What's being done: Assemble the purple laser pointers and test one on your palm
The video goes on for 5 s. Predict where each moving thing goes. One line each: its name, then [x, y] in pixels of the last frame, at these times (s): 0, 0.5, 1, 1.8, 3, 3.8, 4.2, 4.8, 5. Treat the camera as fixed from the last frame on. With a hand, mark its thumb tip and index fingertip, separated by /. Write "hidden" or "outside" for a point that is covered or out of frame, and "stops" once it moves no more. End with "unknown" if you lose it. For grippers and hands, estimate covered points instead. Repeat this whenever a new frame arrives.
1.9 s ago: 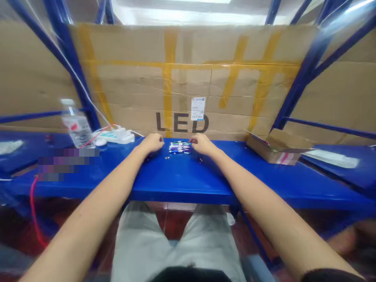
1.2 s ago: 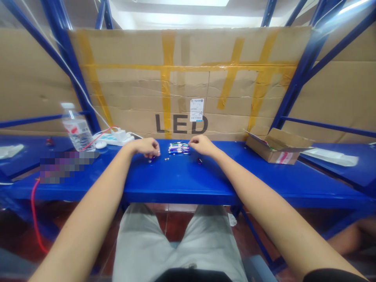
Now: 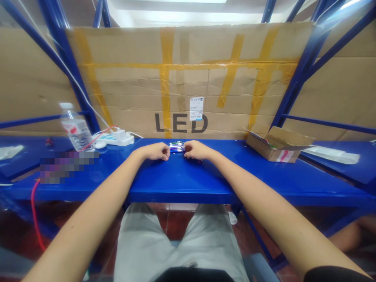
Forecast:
left hand: [167, 160]/[167, 158] [167, 158]/[168, 158] [169, 159]/[170, 158] [162, 160]/[164, 159] [171, 151]/[172, 154] [175, 158]/[175, 157] [174, 158]/[174, 158] [181, 149]/[181, 147] [183, 148]/[184, 148]

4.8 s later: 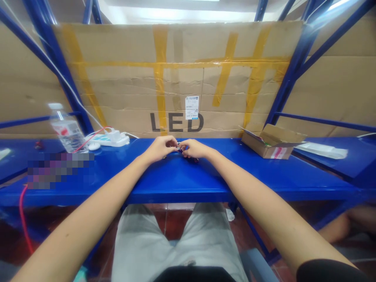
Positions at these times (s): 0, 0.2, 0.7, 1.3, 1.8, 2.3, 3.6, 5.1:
left hand: [178, 149]/[177, 147] [180, 147]/[180, 147] [181, 146]/[182, 147] [177, 141]/[179, 141] [166, 156]/[167, 157] [179, 149]/[181, 147] [160, 159]/[163, 159] [171, 156]/[175, 156]
right hand: [186, 154]/[179, 152] [187, 151]/[180, 151] [185, 146]/[180, 145] [184, 146]/[180, 144] [181, 155]/[179, 152] [184, 156]/[180, 154] [179, 149]/[178, 146] [187, 156]/[181, 156]

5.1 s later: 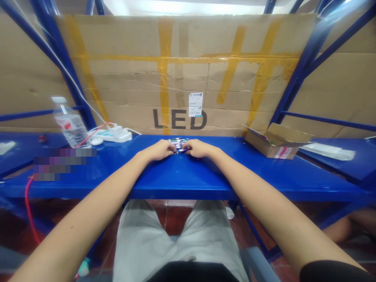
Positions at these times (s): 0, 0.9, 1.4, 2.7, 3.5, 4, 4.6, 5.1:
left hand: [172, 153]/[176, 154] [183, 148]/[185, 148] [183, 146]/[187, 144] [183, 150]/[186, 152] [183, 156]/[184, 157] [183, 149]/[184, 150] [187, 146]/[189, 146] [187, 145]/[188, 145]
right hand: [189, 153]/[182, 153] [186, 153]/[181, 151] [186, 147]/[183, 146] [191, 151]/[184, 152] [193, 152]/[186, 152] [190, 152]/[186, 151] [187, 151]/[186, 150] [185, 146]/[184, 144]

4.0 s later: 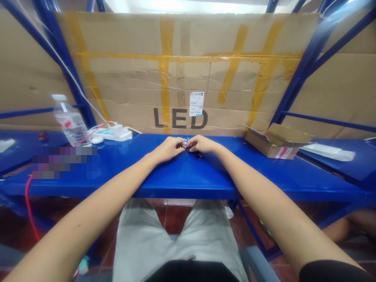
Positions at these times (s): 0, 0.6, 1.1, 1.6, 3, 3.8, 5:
purple laser pointer: [187, 145] [188, 143] [188, 140] [187, 139] [186, 137] [187, 138] [188, 144]
left hand: [184, 149]/[184, 149] [188, 146]/[189, 146] [188, 144]/[189, 145] [186, 142]/[189, 141] [186, 141]/[187, 139] [186, 142]/[188, 140] [184, 148]/[184, 147]
right hand: [191, 151]/[186, 150] [188, 151]/[186, 149] [186, 145]/[185, 144] [187, 142]/[186, 140] [187, 141]/[185, 138] [188, 140]/[185, 138] [189, 146]/[183, 146]

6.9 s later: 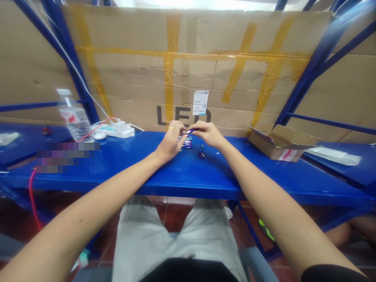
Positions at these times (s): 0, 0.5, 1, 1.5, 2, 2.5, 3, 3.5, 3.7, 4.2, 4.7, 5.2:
purple laser pointer: [189, 132] [189, 132] [188, 131] [184, 138] hidden hidden hidden hidden hidden hidden hidden hidden
purple laser pointer: hidden hidden hidden hidden [187, 143] [187, 143] [187, 142] [187, 141] [186, 141] [183, 143] [178, 142] hidden
left hand: [185, 134]/[185, 133] [186, 134]/[187, 133] [187, 135]/[188, 131] [177, 137]/[179, 136] [181, 151]/[181, 152] [177, 152]/[178, 153] [182, 145]/[183, 144] [189, 142]/[191, 143] [187, 142]/[189, 141] [187, 144]/[192, 142] [173, 143]/[175, 143] [154, 164]/[157, 162]
right hand: [191, 132]/[187, 131] [192, 134]/[187, 131] [191, 134]/[190, 129] [189, 143]/[191, 136] [192, 150]/[188, 146] [192, 149]/[188, 146] [190, 148]/[188, 144] [189, 147]/[188, 141] stops

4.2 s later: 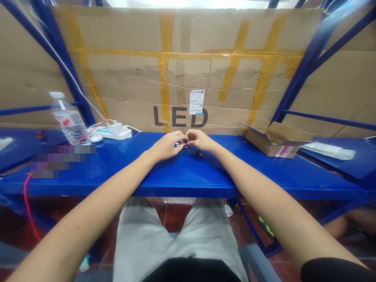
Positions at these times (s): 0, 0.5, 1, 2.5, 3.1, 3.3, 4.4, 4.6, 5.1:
left hand: [184, 144]/[189, 142] [170, 143]/[173, 143] [152, 165]/[154, 163] [175, 151]/[175, 152] [184, 142]/[187, 140] [183, 140]/[183, 139] [182, 141]/[184, 140] [183, 142]/[184, 141] [181, 139]/[181, 146]
right hand: [188, 145]/[186, 140] [188, 146]/[187, 141] [187, 146]/[187, 141] [189, 145]/[188, 140] [185, 145]/[185, 140] [182, 146]/[182, 139] [185, 137]/[187, 136] [184, 139]/[186, 138] [187, 140]/[187, 144]

